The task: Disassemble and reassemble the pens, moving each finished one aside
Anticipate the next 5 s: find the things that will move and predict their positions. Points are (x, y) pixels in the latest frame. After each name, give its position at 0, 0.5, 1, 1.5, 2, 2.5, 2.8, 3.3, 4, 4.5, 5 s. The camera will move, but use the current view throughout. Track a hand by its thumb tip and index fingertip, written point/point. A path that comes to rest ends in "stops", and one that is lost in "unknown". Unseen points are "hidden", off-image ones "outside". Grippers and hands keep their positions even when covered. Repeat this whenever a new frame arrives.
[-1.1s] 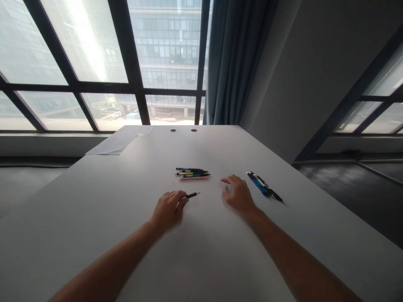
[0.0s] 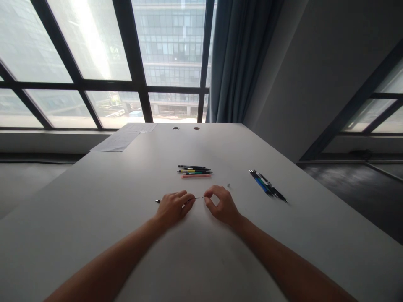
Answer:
black and white pen barrel: (175, 200) (174, 199) (176, 198) (175, 199) (174, 198) (175, 200) (175, 198) (174, 201) (169, 198) stops
small metal pen spring: (200, 198) (198, 197) (199, 199) (200, 197) (222, 189) stops
right hand: (207, 198)/(205, 199) (205, 198)/(203, 198) (202, 200)/(201, 201) (208, 197)/(207, 197) (227, 191)/(227, 191) (226, 188)/(225, 188) (204, 200)/(204, 200) (198, 201)/(199, 206) (210, 194)/(210, 197) stops

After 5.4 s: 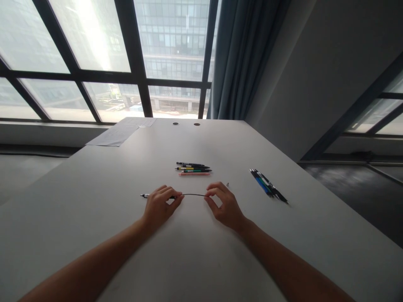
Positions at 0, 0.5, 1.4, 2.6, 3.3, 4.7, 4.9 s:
black and white pen barrel: (159, 197) (160, 192) (173, 195) (191, 198) (196, 206) (196, 197) (196, 193)
thin black ink refill: (195, 195) (213, 189) (212, 192) (209, 192) (212, 192) hidden hidden
left hand: (182, 196)/(181, 198) (170, 193)/(175, 185) (181, 195)/(186, 190) (190, 200)/(191, 200) (196, 214)/(196, 210) (190, 202)/(191, 198) (187, 197)/(189, 194)
right hand: (208, 197)/(207, 199) (221, 192)/(222, 194) (217, 194)/(216, 194) (205, 198)/(204, 197) (206, 196)/(205, 196) (212, 194)/(208, 189) (212, 191)/(208, 187)

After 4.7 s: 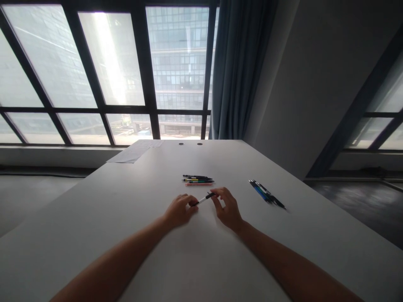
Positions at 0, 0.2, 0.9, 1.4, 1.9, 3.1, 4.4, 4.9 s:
black and white pen barrel: (201, 200) (201, 197) (197, 198) (188, 198) (188, 200) (190, 203) (184, 196) (186, 198)
left hand: (196, 206)/(197, 204) (194, 201)/(195, 200) (193, 200)/(192, 198) (186, 201)/(188, 202) (187, 201)/(188, 203) (194, 199)/(189, 197) (193, 196)/(190, 198) (194, 199)/(193, 200)
right hand: (214, 196)/(211, 192) (214, 195)/(211, 191) (210, 197)/(208, 195) (217, 197)/(215, 195) (217, 200)/(214, 200) (219, 201)/(219, 204) (223, 194)/(220, 196) (219, 196)/(215, 198)

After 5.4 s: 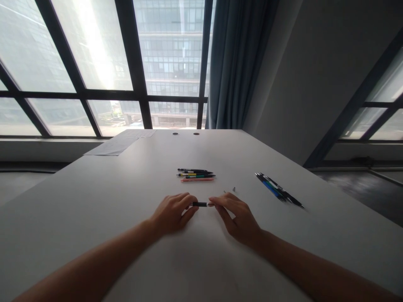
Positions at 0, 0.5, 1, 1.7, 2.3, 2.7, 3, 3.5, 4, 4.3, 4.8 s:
black and white pen barrel: (188, 205) (178, 193) (179, 196) (186, 199) (187, 201) (187, 201) (189, 204) (190, 204) (190, 203) (185, 195) (190, 195)
small metal pen spring: hidden (226, 188) (224, 195) (218, 196) (215, 198) (214, 199) (212, 202) (211, 205) hidden hidden hidden
thin black ink refill: (210, 205) (191, 180) (199, 189) (208, 196) (209, 198) (210, 198) (211, 202) hidden hidden hidden hidden
left hand: (195, 207)/(197, 206) (183, 194)/(185, 188) (186, 197)/(191, 190) (191, 201)/(197, 198) (192, 202)/(198, 198) (193, 203)/(198, 200) (194, 206)/(199, 202) (194, 207)/(200, 203) (195, 207)/(202, 203) (191, 198)/(196, 192) (195, 196)/(198, 192)
right hand: (218, 207)/(208, 200) (226, 189)/(225, 188) (224, 192)/(224, 196) (224, 197)/(221, 200) (222, 199)/(220, 201) (221, 200)/(218, 202) (219, 203)/(217, 205) (215, 207)/(214, 206) (214, 204)/(213, 206) (204, 190)/(205, 187) (204, 183)/(204, 183)

